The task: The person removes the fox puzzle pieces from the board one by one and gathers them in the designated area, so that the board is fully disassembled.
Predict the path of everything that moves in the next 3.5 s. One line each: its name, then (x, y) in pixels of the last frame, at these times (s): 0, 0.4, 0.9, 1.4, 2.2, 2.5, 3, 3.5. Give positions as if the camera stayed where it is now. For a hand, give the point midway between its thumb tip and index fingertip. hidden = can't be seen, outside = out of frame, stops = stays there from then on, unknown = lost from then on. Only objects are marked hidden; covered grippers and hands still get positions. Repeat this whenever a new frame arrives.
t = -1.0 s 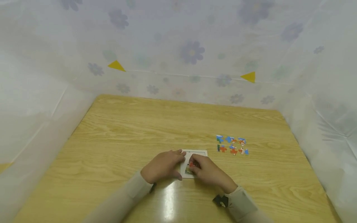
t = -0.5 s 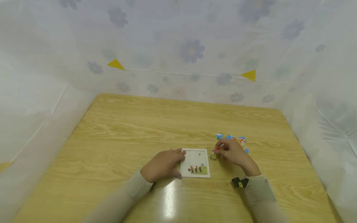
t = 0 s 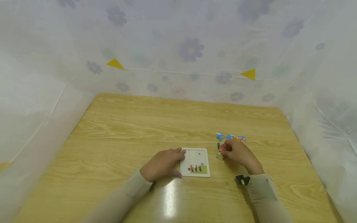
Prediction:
left hand: (184, 170) (184, 170) (184, 169) (184, 169) (184, 171) (193, 170) (194, 158) (191, 156)
right hand: (224, 153) (224, 154) (223, 155) (222, 155) (198, 170) stops

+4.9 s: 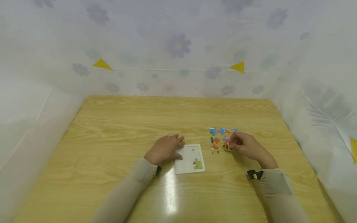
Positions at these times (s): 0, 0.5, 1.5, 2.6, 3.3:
left hand: (185, 152) (185, 152) (185, 152) (185, 163) (185, 163)
right hand: (232, 145) (230, 148) (226, 147) (202, 165) (201, 164)

